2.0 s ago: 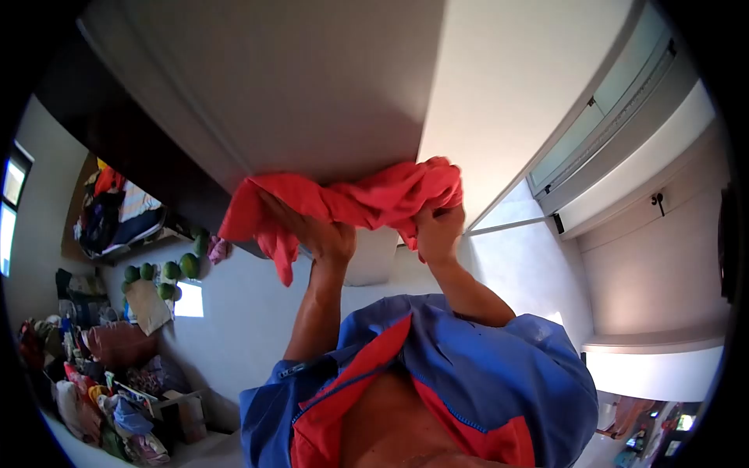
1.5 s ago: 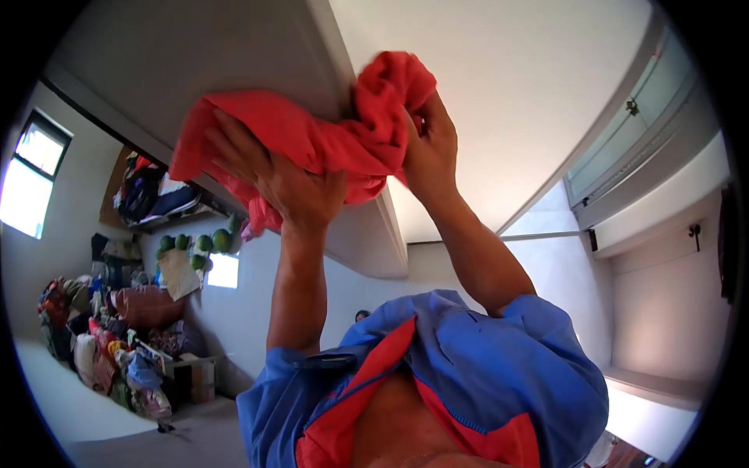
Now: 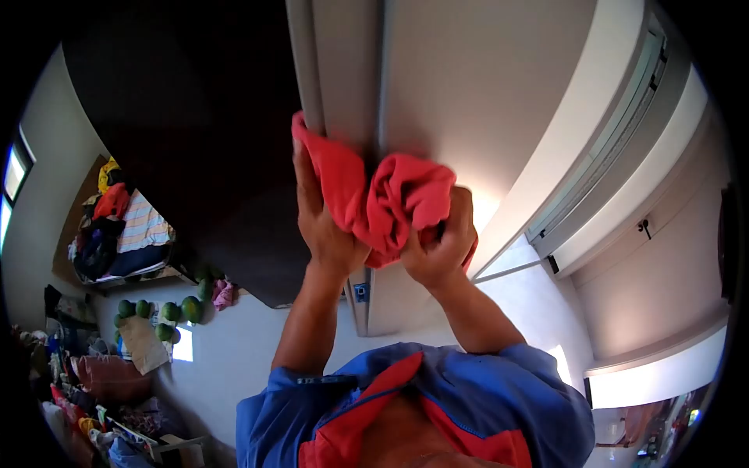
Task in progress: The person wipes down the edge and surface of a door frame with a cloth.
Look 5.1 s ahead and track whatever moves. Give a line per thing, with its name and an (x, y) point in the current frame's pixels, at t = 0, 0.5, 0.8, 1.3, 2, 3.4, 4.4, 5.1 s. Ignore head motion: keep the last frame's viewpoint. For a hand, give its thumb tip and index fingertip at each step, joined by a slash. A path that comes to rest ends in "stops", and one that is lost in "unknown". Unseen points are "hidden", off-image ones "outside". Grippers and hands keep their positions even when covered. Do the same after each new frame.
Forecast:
red cloth: (377, 201) (366, 288) (416, 238) (443, 271) (442, 247) (352, 300) (472, 229) (450, 256)
left hand: (386, 195)/(348, 153) (362, 265)/(332, 240) (423, 227)/(388, 195) (448, 278)/(451, 261) (450, 238)/(429, 208) (358, 291)/(337, 275) (459, 226)/(425, 200) (448, 256)/(424, 237)
right hand: (403, 212)/(427, 185) (380, 294)/(387, 275) (465, 229)/(482, 207) (457, 254)/(458, 249) (451, 260)/(462, 239) (364, 305)/(360, 293) (507, 216)/(514, 199) (471, 230)/(472, 212)

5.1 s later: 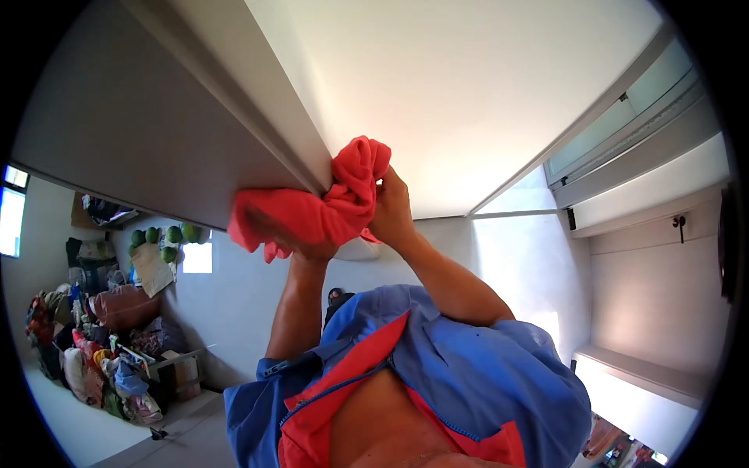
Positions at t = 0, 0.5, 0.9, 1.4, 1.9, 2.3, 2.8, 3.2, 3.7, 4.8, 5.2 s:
red cloth: (328, 213) (277, 219) (196, 218) (180, 227) (204, 234) (188, 232) (233, 213) (322, 205) (337, 208) (217, 214) (182, 219)
left hand: (340, 208)/(315, 180) (296, 212)/(239, 187) (216, 211)/(160, 186) (161, 216)/(157, 177) (186, 212)/(193, 185) (165, 217)/(160, 184) (238, 215)/(199, 173) (321, 205)/(284, 167) (342, 206)/(306, 179) (241, 225)/(217, 186) (196, 223)/(179, 195)
right hand: (344, 182)/(356, 154) (311, 223)/(316, 197) (221, 212)/(221, 185) (189, 222)/(194, 214) (208, 234)/(200, 227) (204, 227)/(205, 210) (281, 176)/(293, 145) (346, 160)/(350, 143) (347, 186)/(355, 164) (229, 213)/(239, 195) (184, 221)/(181, 204)

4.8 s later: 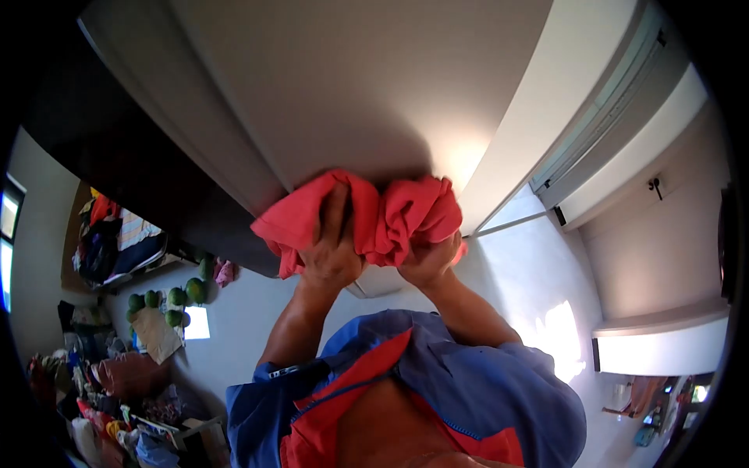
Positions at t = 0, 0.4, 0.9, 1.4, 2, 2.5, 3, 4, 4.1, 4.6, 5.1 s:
red cloth: (369, 220) (321, 230) (313, 248) (323, 238) (458, 180) (477, 155) (443, 211) (295, 216) (273, 205) (282, 220) (244, 124)
left hand: (387, 232)/(365, 193) (329, 236)/(310, 204) (325, 270)/(302, 225) (348, 241)/(285, 208) (466, 188)/(430, 147) (489, 164)/(468, 116) (449, 218)/(436, 194) (308, 213)/(267, 175) (289, 202)/(242, 159) (303, 215)/(249, 175) (259, 146)/(157, 109)
right hand: (388, 216)/(419, 192) (328, 230)/(352, 202) (323, 251)/(339, 223) (333, 238)/(348, 208) (484, 162)/(500, 134) (479, 126)/(468, 109) (448, 197)/(450, 176) (315, 223)/(329, 189) (296, 203)/(309, 166) (287, 229)/(289, 197) (311, 128)/(306, 41)

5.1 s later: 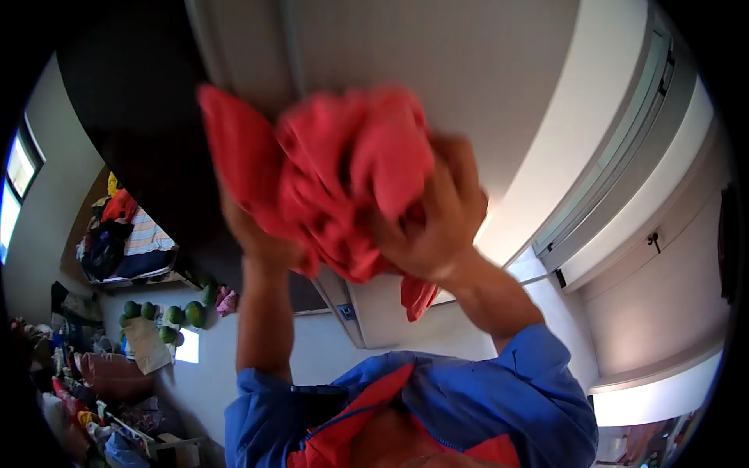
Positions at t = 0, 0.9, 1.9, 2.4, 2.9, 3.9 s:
red cloth: (328, 175) (560, 85) (431, 110) (273, 129) (313, 237) (538, 164)
left hand: (327, 194)/(254, 141) (557, 33)/outside (406, 32)/outside (280, 77)/(232, 2) (337, 234)/(292, 177) (525, 161)/(546, 87)
right hand: (377, 189)/(390, 128) (580, 56)/(580, 30) (483, 46)/outside (266, 33)/outside (332, 243)/(327, 192) (559, 135)/(559, 100)

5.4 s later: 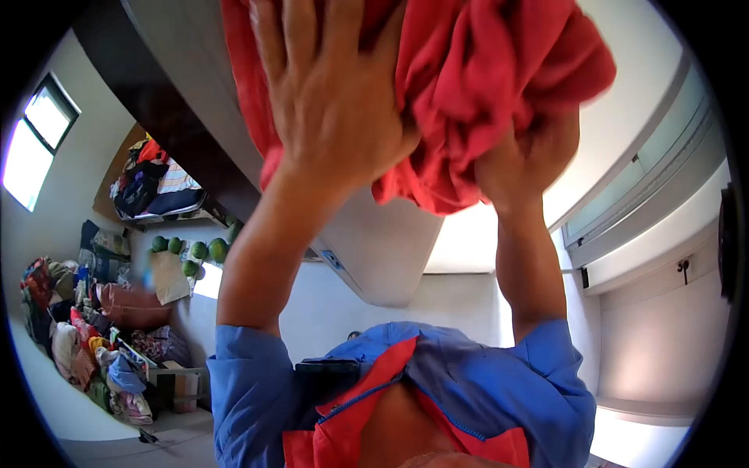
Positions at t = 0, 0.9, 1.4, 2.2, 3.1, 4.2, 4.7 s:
red cloth: (439, 88) (330, 271) (326, 250) (426, 223) (381, 192) (251, 173) (258, 174)
left hand: (455, 72)/outside (335, 257)/(317, 233) (327, 239)/(301, 209) (435, 224)/(418, 196) (394, 184)/(394, 151) (279, 187)/(252, 142) (168, 324)/(132, 289)
right hand: (487, 82)/(511, 60) (344, 277)/(342, 259) (336, 256)/(343, 233) (443, 202)/(453, 178) (408, 213)/(430, 186) (220, 231)/(266, 160) (255, 184)/(279, 145)

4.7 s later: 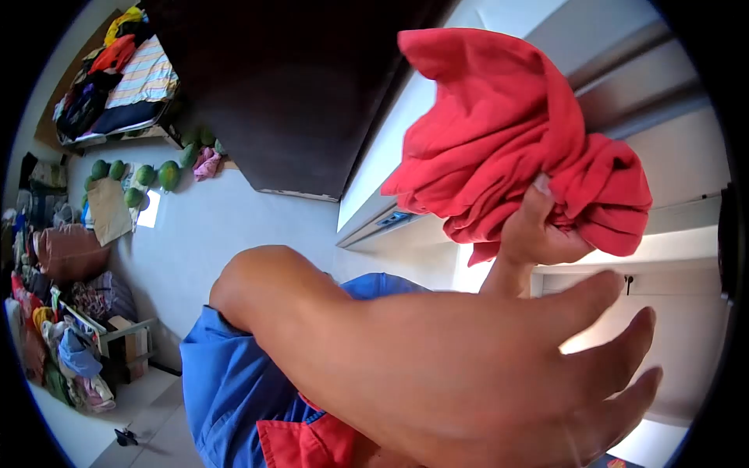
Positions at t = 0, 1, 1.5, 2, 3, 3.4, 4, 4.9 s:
red cloth: (515, 146) (532, 176) (492, 183) (549, 206) (558, 216) (566, 211) (473, 194) (477, 212)
left hand: (554, 415)/(608, 412) (514, 219)/(512, 135) (482, 178)/(484, 133) (564, 216)/(572, 170) (555, 223)/(548, 198) (546, 203)/(550, 183) (468, 205)/(464, 169) (472, 207)/(452, 185)
right hand: (535, 170)/(597, 162) (508, 201)/(560, 176) (502, 204)/(541, 186) (552, 218)/(573, 200) (571, 220)/(579, 201) (590, 229)/(601, 215) (488, 215)/(514, 204) (496, 223)/(528, 211)

